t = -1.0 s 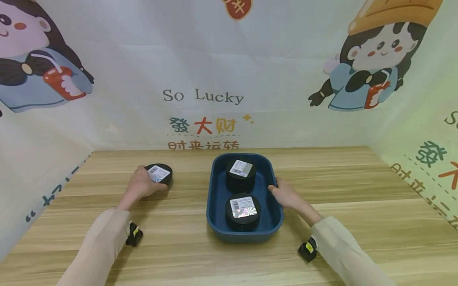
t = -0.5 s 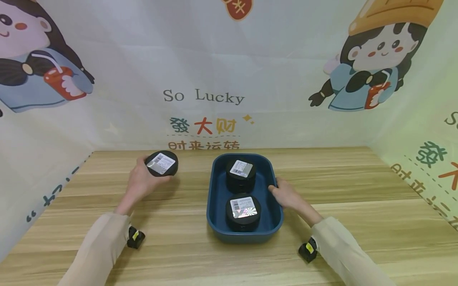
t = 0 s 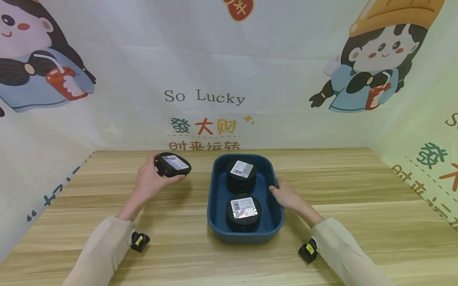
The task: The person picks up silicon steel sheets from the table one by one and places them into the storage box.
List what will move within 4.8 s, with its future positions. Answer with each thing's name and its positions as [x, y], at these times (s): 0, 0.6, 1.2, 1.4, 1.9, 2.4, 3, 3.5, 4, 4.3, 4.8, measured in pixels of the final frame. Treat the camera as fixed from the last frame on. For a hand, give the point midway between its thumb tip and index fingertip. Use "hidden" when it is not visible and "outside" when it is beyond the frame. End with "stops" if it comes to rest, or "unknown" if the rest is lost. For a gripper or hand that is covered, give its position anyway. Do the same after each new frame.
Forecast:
black round case with white label: [173, 165] [182, 166] [191, 169] [194, 171] [205, 178] [219, 186] [235, 194] [240, 200] [242, 203] stops
left hand: [171, 163] [182, 164] [189, 166] [193, 170] [204, 175] [216, 182] [230, 189] [234, 194] [236, 196] stops

